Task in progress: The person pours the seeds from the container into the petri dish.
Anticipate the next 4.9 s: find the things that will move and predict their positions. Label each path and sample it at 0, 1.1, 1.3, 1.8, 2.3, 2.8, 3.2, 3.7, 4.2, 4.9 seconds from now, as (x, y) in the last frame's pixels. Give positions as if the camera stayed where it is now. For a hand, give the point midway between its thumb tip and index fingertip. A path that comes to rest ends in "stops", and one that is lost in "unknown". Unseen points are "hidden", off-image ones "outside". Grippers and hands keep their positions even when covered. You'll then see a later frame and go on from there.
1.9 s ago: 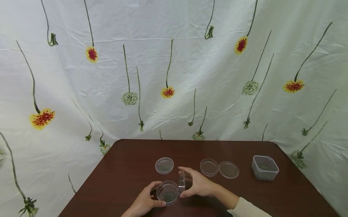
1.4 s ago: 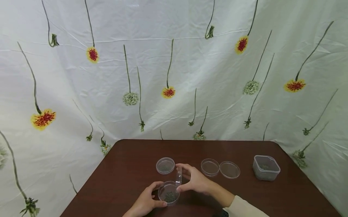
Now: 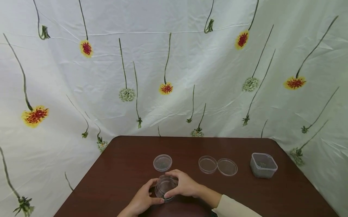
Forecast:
left hand: (156, 188) (154, 190) (153, 189) (156, 175) (167, 164) (184, 160) (195, 160) (199, 163) stops
right hand: (158, 183) (158, 185) (159, 184) (172, 173) (192, 161) (217, 154) (243, 149) (261, 154) (258, 161) (256, 161)

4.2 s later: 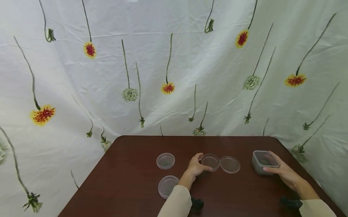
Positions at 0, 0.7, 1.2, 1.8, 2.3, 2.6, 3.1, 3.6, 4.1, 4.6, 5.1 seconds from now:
square plastic seed container: (265, 163) (265, 162) (256, 159) (252, 153) (243, 150) (238, 147) (229, 146) (222, 148) (217, 149) stops
right hand: (259, 158) (258, 159) (250, 155) (245, 149) (236, 145) (231, 143) (222, 143) (216, 147) (212, 147) stops

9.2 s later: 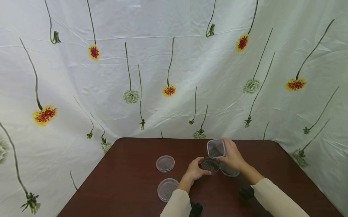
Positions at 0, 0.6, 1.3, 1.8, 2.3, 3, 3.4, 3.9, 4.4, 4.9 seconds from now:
square plastic seed container: (216, 149) (217, 148) (218, 149) (216, 149) (224, 148) (247, 153) (259, 159) (262, 161) stops
right hand: (211, 148) (211, 147) (212, 146) (211, 146) (218, 146) (240, 150) (252, 156) (255, 159) (257, 154) (250, 142)

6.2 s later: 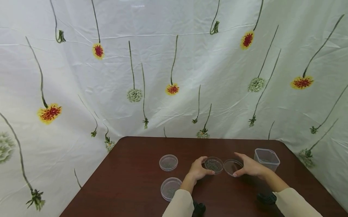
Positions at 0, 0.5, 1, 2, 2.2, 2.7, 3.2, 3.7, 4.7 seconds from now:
clear round petri dish lid: (234, 168) (233, 168) (233, 164) (223, 158) (220, 158) (217, 162) (215, 163) stops
right hand: (226, 163) (226, 168) (223, 162) (213, 155) (211, 156) (208, 159) (206, 161) (207, 161) (209, 163)

